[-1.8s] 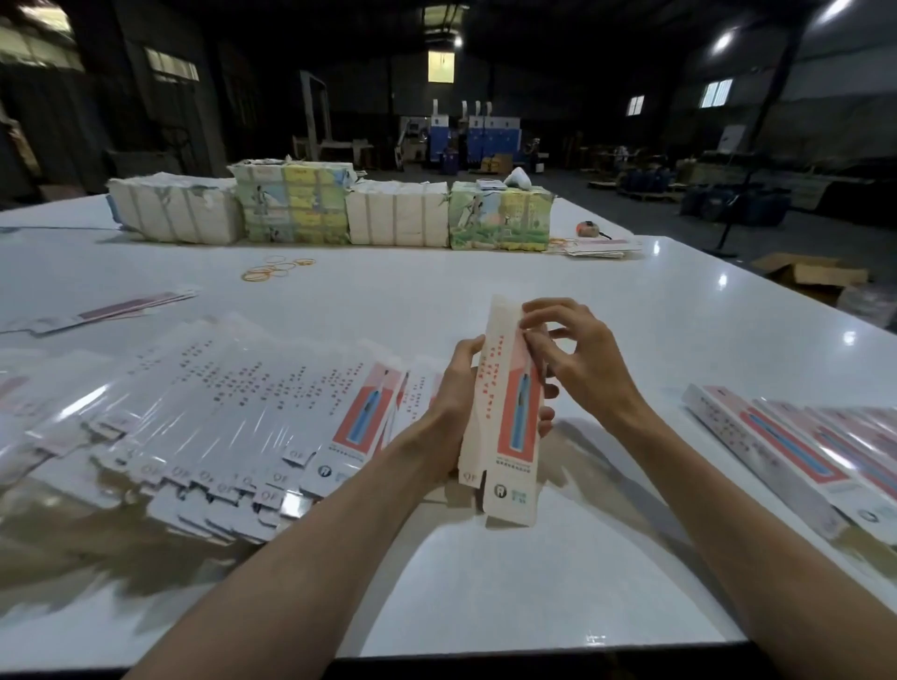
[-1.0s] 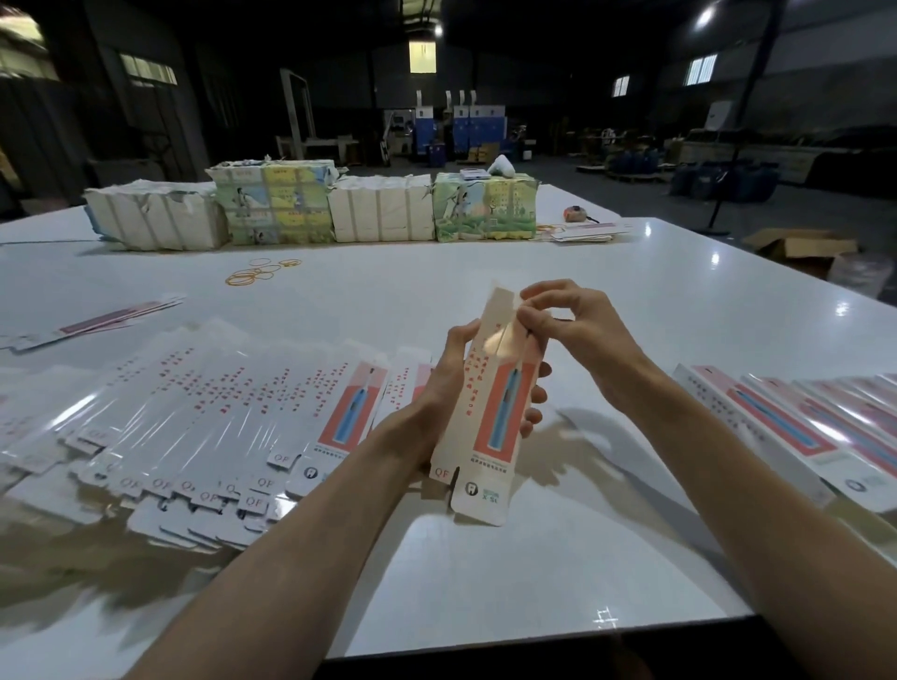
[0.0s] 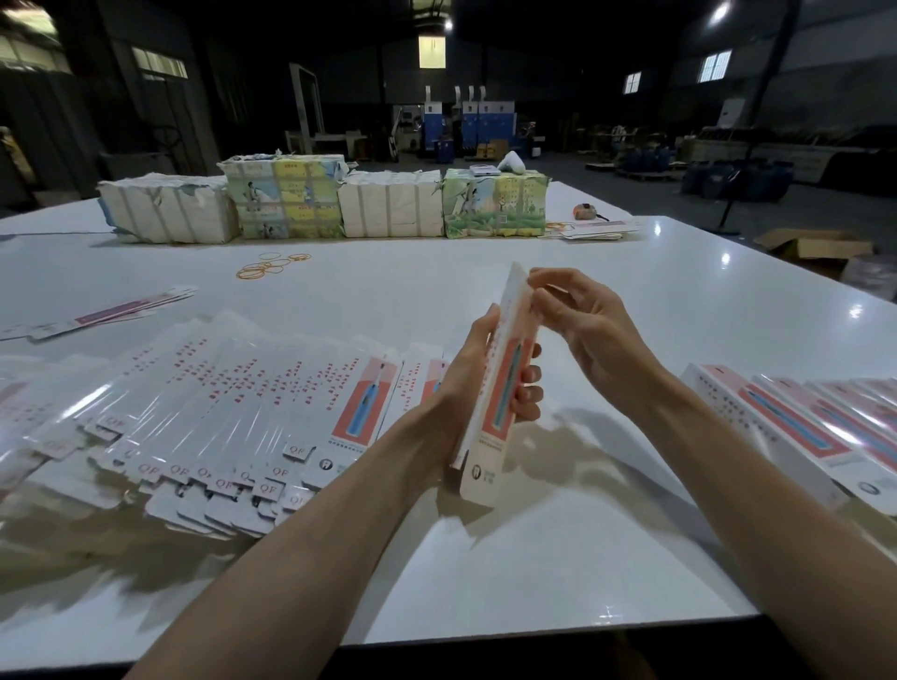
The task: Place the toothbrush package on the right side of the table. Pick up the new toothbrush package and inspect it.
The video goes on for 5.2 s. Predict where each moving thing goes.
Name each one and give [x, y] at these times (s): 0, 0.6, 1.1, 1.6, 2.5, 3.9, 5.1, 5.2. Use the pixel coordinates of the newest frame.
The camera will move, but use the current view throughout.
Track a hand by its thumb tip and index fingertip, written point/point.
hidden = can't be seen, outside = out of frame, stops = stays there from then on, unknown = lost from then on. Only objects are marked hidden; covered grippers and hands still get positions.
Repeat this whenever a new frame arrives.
white and pink toothbrush package: [500, 388] [496, 372] [494, 381] [510, 409] [503, 408] [499, 419] [762, 430] [774, 430]
left hand: [500, 310]/[530, 361] [469, 302]/[466, 273] [540, 361]/[484, 280] [559, 384]/[521, 309] [555, 389]/[511, 298] [537, 362]/[499, 309] [436, 378]/[416, 381] [449, 380]/[419, 384]
right hand: [536, 297]/[528, 292] [508, 311]/[520, 269] [507, 315]/[507, 279] [547, 300]/[534, 291] [545, 301]/[532, 301] [527, 320]/[517, 316] [728, 419]/[731, 377] [737, 423]/[747, 377]

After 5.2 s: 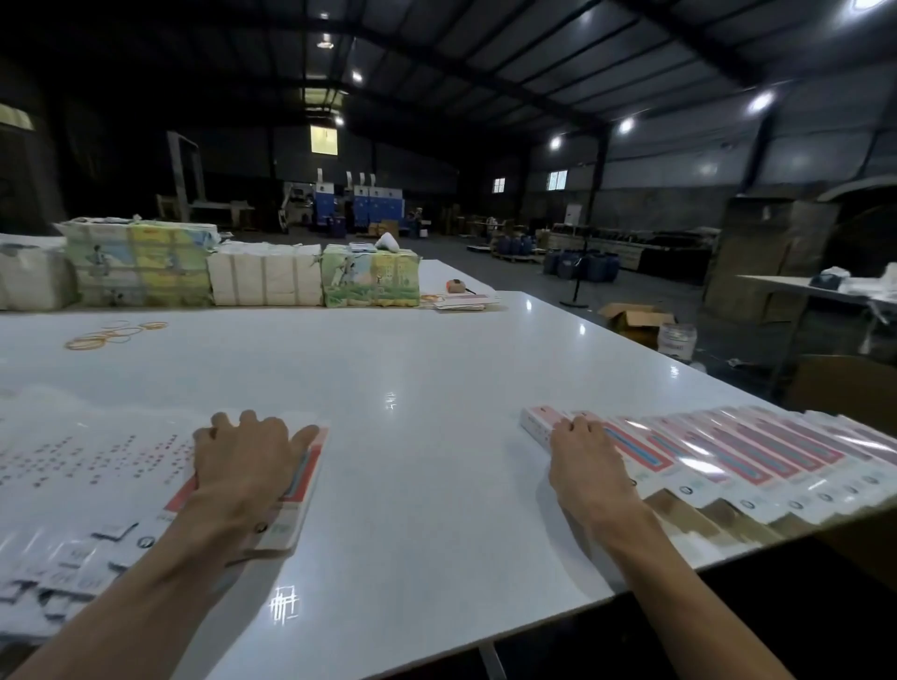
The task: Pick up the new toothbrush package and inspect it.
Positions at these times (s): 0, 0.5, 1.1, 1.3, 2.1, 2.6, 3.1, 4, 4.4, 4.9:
white and pink toothbrush package: [575, 457] [558, 441] stops
white and pink toothbrush package: [203, 484] [202, 484] [338, 457] [341, 460] [334, 455] [327, 440] [333, 442] [344, 461] stops
left hand: [310, 443]/[279, 450] [326, 438]/[271, 444] [304, 372]/[354, 416] [315, 377]/[356, 420] [350, 368]/[379, 416] [309, 364]/[353, 376] [384, 413]/[330, 346] [395, 437]/[360, 373] [394, 435]/[356, 368] [397, 440]/[359, 358]
right hand: [559, 457]/[563, 417] [376, 373]/[377, 366] [349, 384]/[342, 373] [355, 380]/[351, 380] [367, 359]/[356, 370] [346, 371]/[362, 344] [346, 368]/[360, 334] [383, 367]/[371, 357] [378, 352]/[363, 363] [380, 363]/[368, 364]

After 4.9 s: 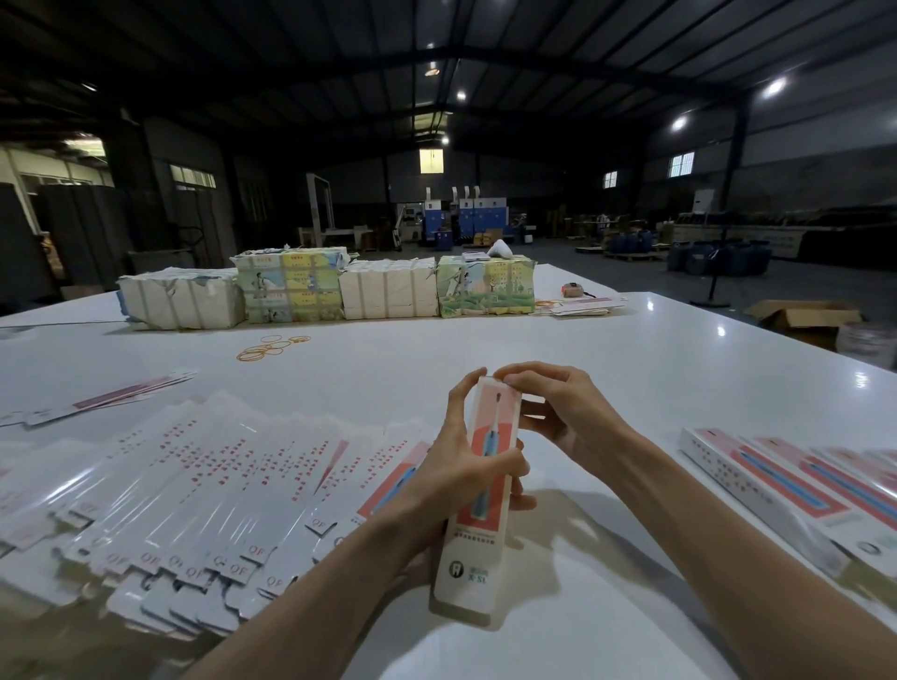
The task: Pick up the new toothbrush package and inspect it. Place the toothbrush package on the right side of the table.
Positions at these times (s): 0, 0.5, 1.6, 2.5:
white and pink toothbrush package: [482, 485] [471, 484] [672, 476] [762, 495]
left hand: [531, 461]/[487, 370] [516, 453]/[475, 379] [510, 434]/[524, 427] [408, 454]/[417, 439]
right hand: [508, 375]/[496, 376] [494, 382]/[484, 384] [617, 463]/[630, 438] [513, 410]/[516, 419]

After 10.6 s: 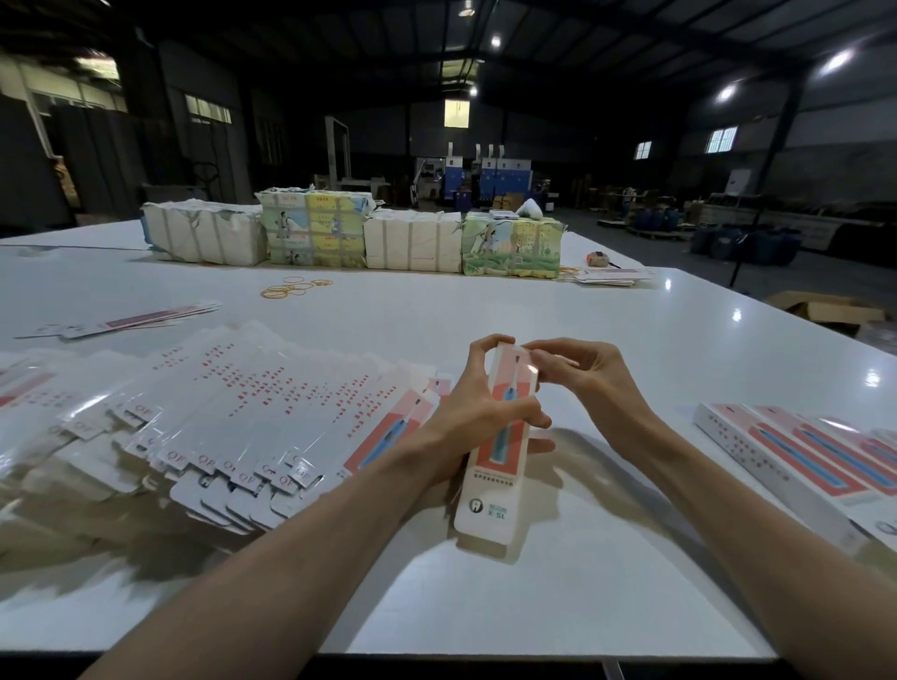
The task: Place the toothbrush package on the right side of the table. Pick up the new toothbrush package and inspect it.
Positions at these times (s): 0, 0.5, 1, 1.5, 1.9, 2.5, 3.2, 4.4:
white and pink toothbrush package: [502, 437] [517, 414] [735, 461] [796, 466] stops
white and pink toothbrush package: [376, 446] [376, 446] [376, 446] [376, 446] [376, 446] [374, 450] [481, 396] [512, 425]
left hand: [547, 416]/[512, 343] [491, 333]/[490, 346] [531, 399]/[555, 395] [528, 397]/[549, 389] [500, 379]/[516, 367] [415, 430]/[374, 392] [500, 340]/[507, 361] [513, 338]/[546, 379]
right hand: [536, 350]/[523, 350] [480, 405]/[494, 375] [702, 446]/[706, 421] [640, 376]/[646, 360] [549, 373]/[542, 380] [548, 372]/[532, 368] [548, 347]/[537, 332] [539, 335]/[535, 351]

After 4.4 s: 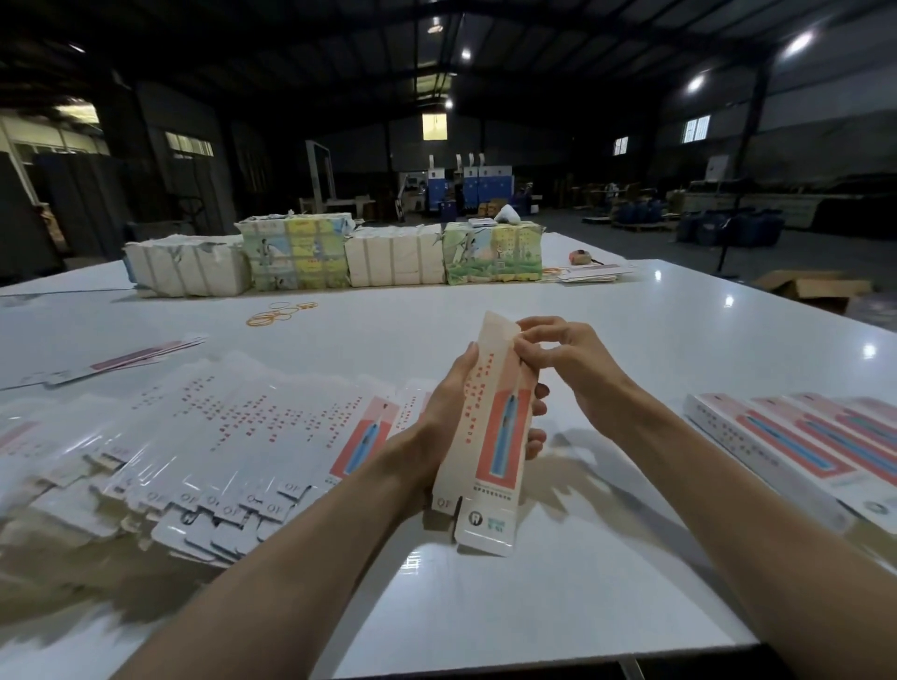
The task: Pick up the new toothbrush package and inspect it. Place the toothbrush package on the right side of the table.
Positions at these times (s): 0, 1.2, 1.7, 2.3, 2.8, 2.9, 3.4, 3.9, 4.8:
white and pink toothbrush package: [493, 432] [488, 415] [487, 434] [488, 440] [488, 439] [487, 440] [480, 442] [492, 421] [743, 443]
left hand: [487, 345]/[526, 383] [527, 386]/[465, 316] [527, 403]/[486, 337] [537, 413]/[497, 343] [533, 418]/[491, 331] [531, 418]/[490, 336] [524, 412]/[486, 340] [489, 363]/[453, 336] [517, 402]/[540, 395]
right hand: [514, 340]/[511, 356] [493, 343]/[497, 307] [525, 326]/[513, 321] [525, 328]/[504, 335] [525, 340]/[507, 335] [523, 338]/[504, 334] [511, 350]/[502, 347] [491, 351]/[483, 341] [697, 435]/[704, 406]

